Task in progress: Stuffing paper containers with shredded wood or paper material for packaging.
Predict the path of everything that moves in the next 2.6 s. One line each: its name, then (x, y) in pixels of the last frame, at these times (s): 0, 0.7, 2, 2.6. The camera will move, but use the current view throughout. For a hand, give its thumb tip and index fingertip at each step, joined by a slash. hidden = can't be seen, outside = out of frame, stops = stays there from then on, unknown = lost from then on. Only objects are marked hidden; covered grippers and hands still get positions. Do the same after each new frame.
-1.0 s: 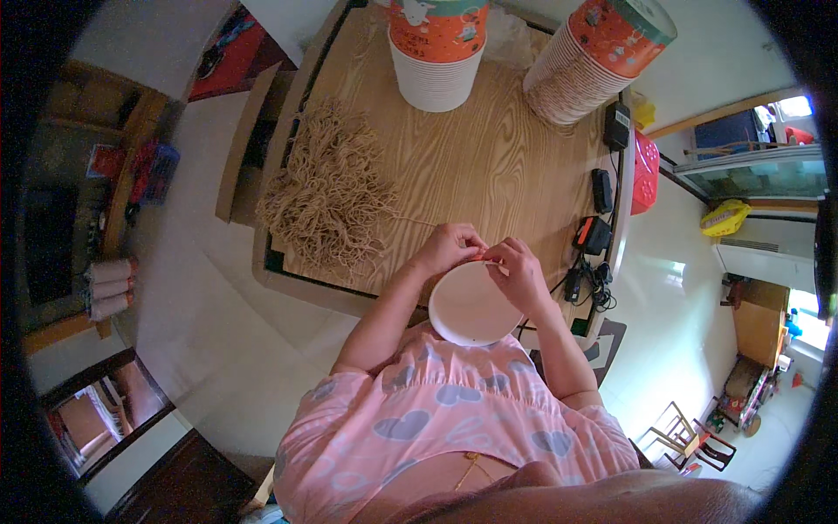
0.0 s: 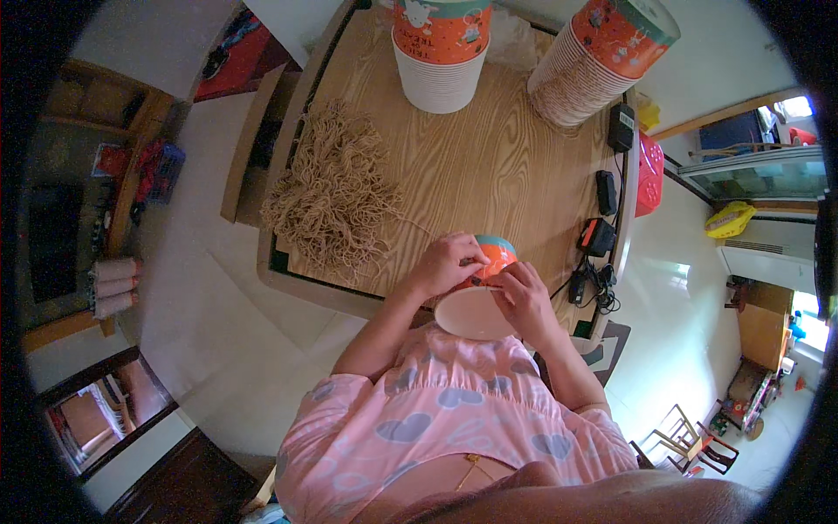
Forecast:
orange and teal paper bucket with white interior: (479, 292) (479, 291) (492, 269) (482, 272)
single brown paper cord: (422, 229) (423, 232) (460, 220) (455, 232)
left hand: (480, 267)/(483, 260) (484, 279)/(486, 272) (454, 226)/(450, 224) (452, 224)/(452, 225)
right hand: (500, 295)/(496, 278) (500, 289)/(499, 276) (540, 252)/(540, 238) (484, 321)/(487, 314)

